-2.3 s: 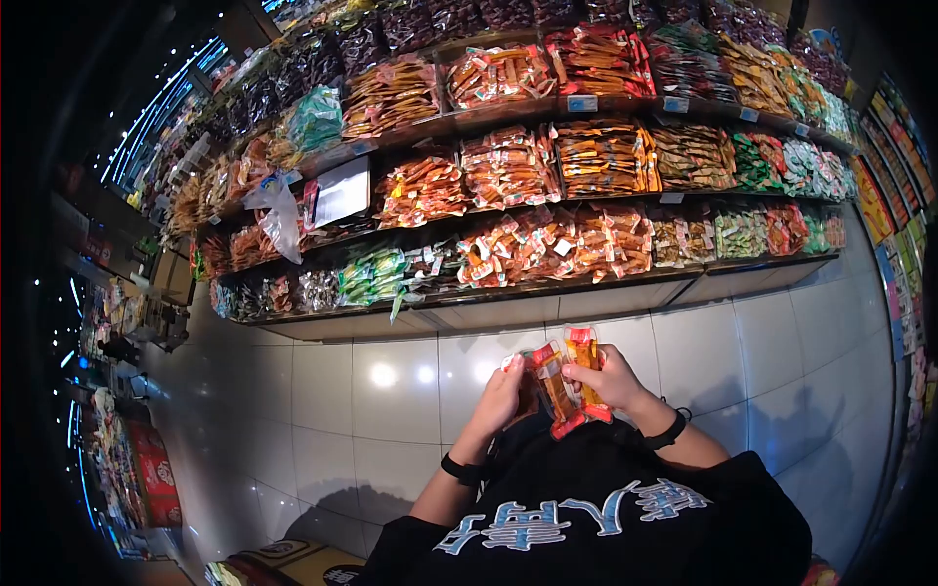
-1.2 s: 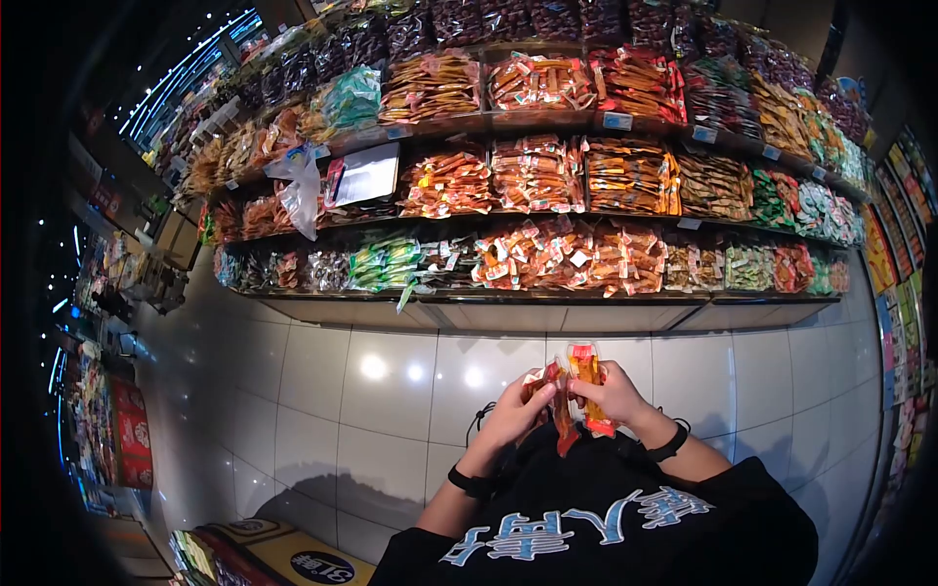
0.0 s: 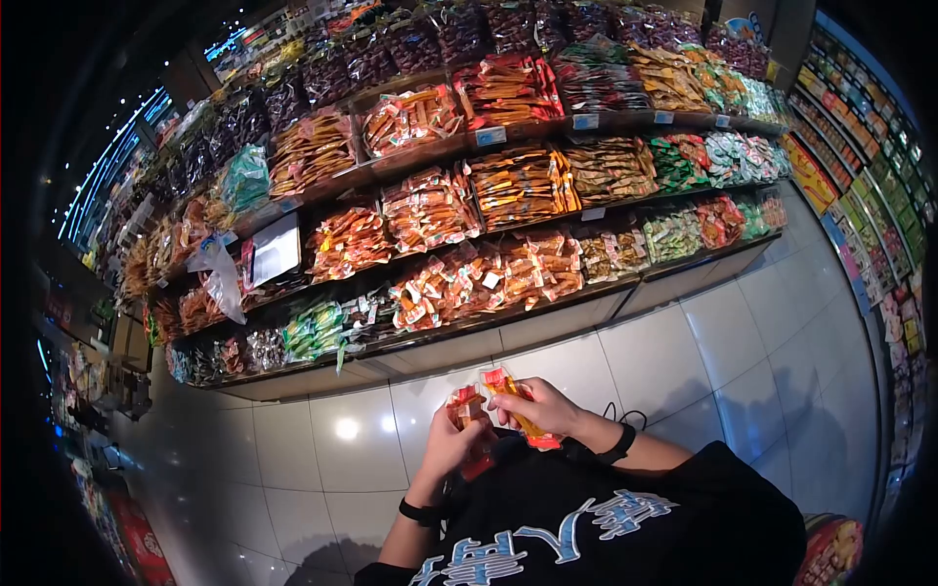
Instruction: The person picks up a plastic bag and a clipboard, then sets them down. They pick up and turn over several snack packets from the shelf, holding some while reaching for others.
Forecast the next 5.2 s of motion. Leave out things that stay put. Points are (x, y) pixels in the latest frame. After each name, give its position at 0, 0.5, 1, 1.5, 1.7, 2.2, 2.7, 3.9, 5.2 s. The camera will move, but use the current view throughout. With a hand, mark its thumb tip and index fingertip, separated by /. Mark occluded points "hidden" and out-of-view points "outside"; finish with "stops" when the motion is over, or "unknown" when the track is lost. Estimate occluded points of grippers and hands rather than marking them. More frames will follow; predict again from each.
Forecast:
bunch of red-edged snack packets: (469, 425) (469, 426) (477, 405) (518, 397) (533, 393) (542, 393) (530, 390) (502, 406) (426, 292)
yellow snack packet with red ends: (516, 406) (532, 402) (535, 401) (573, 383) (578, 377) (572, 383) (560, 385) hidden hidden
orange snack packet with white and teal label: hidden hidden (553, 382) (593, 368) (594, 370) (596, 374) (620, 396) (557, 379) (432, 218)
left hand: (483, 421)/(485, 407) (484, 416)/(484, 402) (498, 392)/(493, 381) (555, 382)/(548, 368) (574, 376)/(568, 367) (569, 357)/(571, 356) (546, 370)/(561, 358) (509, 398)/(514, 378) (420, 254)/(428, 232)
right hand: (497, 399)/(495, 410) (519, 379)/(507, 378) (533, 384)/(516, 391) (565, 367)/(564, 369) (576, 357)/(576, 359) (582, 367)/(587, 355) (618, 368)/(613, 362) (581, 347)/(545, 331) (436, 203)/(428, 190)

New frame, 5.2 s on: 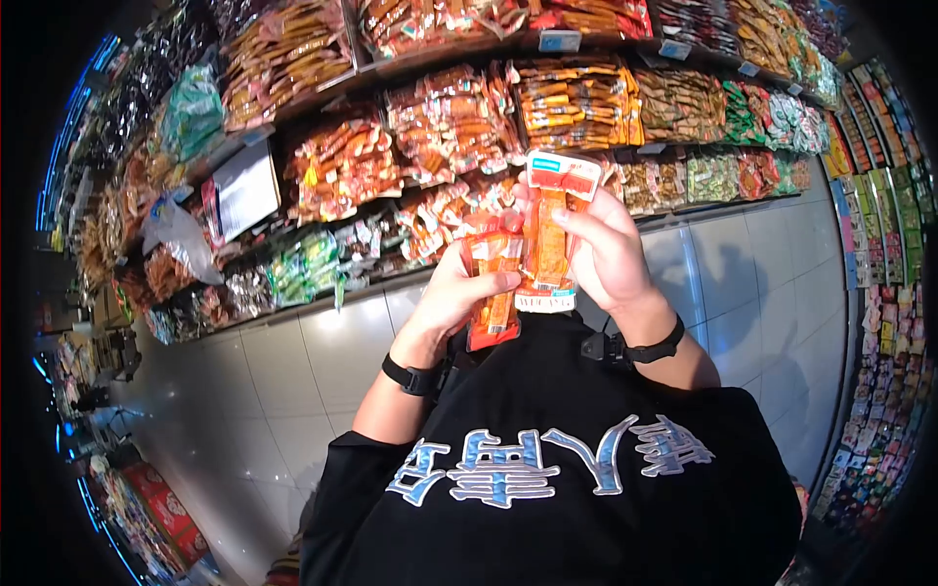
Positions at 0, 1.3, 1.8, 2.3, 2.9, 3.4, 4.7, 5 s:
bunch of red-edged snack packets: (494, 289) (357, 169) (329, 134) (334, 141) stops
left hand: (520, 279)/(518, 227) (341, 151)/(351, 147) (302, 123)/(312, 121) (313, 146)/(326, 143) (323, 153)/(336, 150) (317, 158)/(333, 154) (315, 177)/(331, 172) (324, 174)/(339, 173)
right hand: (561, 210)/(539, 173) (424, 166)/(435, 144) (509, 175)/(516, 160) (511, 111)/(520, 90) (478, 34)/(466, 8) (469, 11)/outside outside outside

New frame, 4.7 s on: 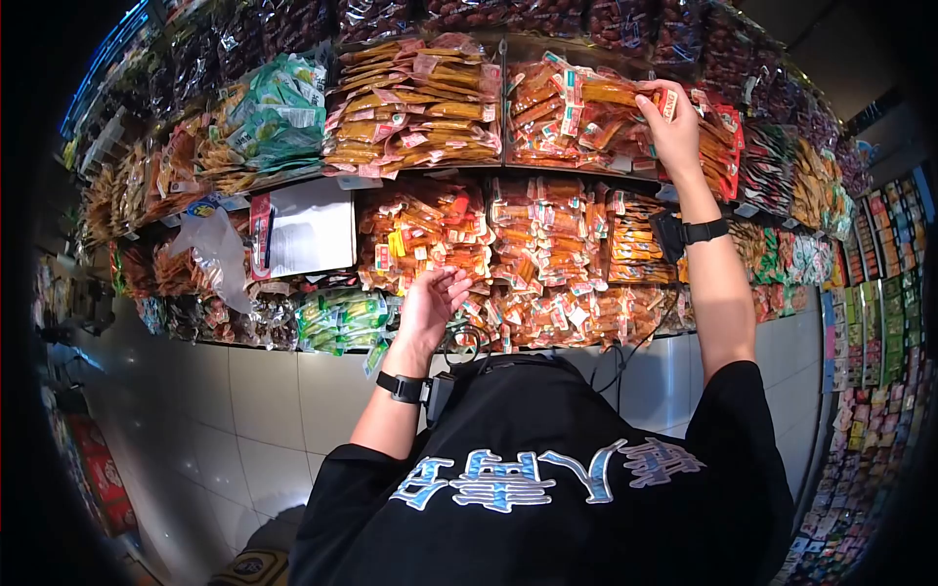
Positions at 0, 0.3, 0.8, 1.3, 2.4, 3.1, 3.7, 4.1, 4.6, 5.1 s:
bunch of orange snack packets with white and teal labels: (616, 94) (642, 91) (560, 310) (589, 307) (641, 264) (654, 290) (652, 289) (669, 299) (674, 296) (689, 299)
orange snack packet with white and teal label: hidden hidden hidden hidden (680, 277) (714, 274) (732, 273) (748, 272) (744, 273) (740, 312)
left hand: (438, 270)/(454, 269) (450, 272)/(464, 274) (515, 256)/(585, 305) (579, 320)/(597, 296) (668, 273)/(656, 253) (681, 297)/(666, 277) (667, 298)/(662, 280) (693, 303)/(682, 281) (698, 302)/(686, 278) (711, 305)/(699, 281)
right hand: (641, 96)/(647, 86) (673, 103)/(679, 93) (609, 298)/(608, 270) (615, 291)/(615, 228) (687, 273)/(677, 253) (721, 277)/(715, 257) (735, 273)/(731, 258) (759, 268)/(749, 251) (750, 270)/(749, 248) (716, 315)/(747, 298)

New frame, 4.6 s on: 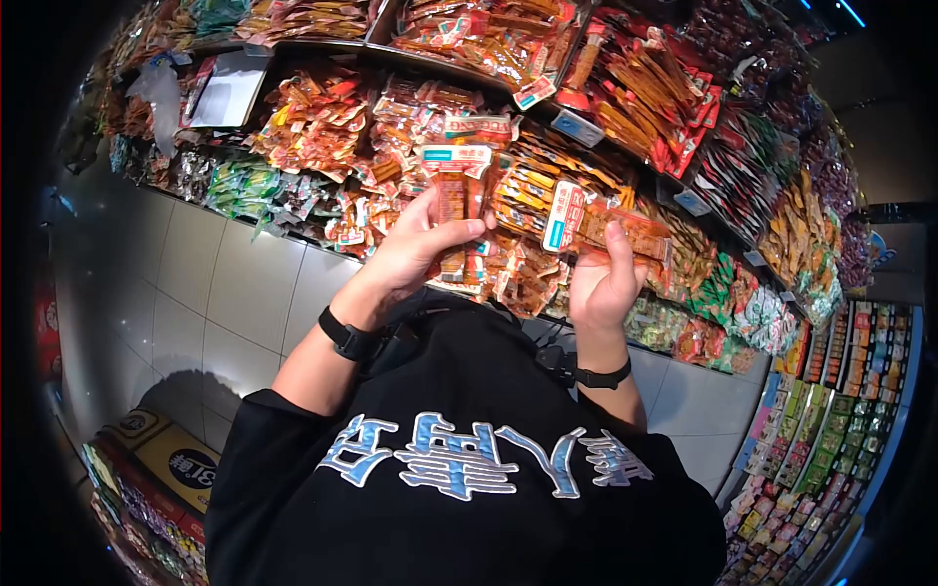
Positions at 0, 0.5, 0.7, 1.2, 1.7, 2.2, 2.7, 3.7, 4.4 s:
bunch of orange snack packets with white and teal labels: (456, 208) (467, 214) (458, 207) (449, 209) (439, 206) (463, 206) (472, 208) (532, 222) (536, 206)
orange snack packet with white and teal label: (608, 231) (545, 266) (519, 262) (484, 256) (510, 216) (496, 225) (507, 228) (597, 208) (606, 204)
left hand: (481, 225)/(485, 191) (491, 231)/(496, 196) (482, 226)/(481, 188) (474, 209)/(468, 177) (459, 204)/(470, 186) (450, 189)/(469, 181) (473, 222)/(474, 190) (499, 265)/(522, 226) (494, 243)/(520, 205)
right hand: (617, 227)/(631, 199) (504, 254)/(557, 243) (475, 268)/(517, 227) (497, 246)/(501, 212) (530, 218)/(530, 174) (465, 226)/(507, 188) (500, 237)/(502, 204) (575, 231)/(580, 188) (587, 221)/(584, 187)

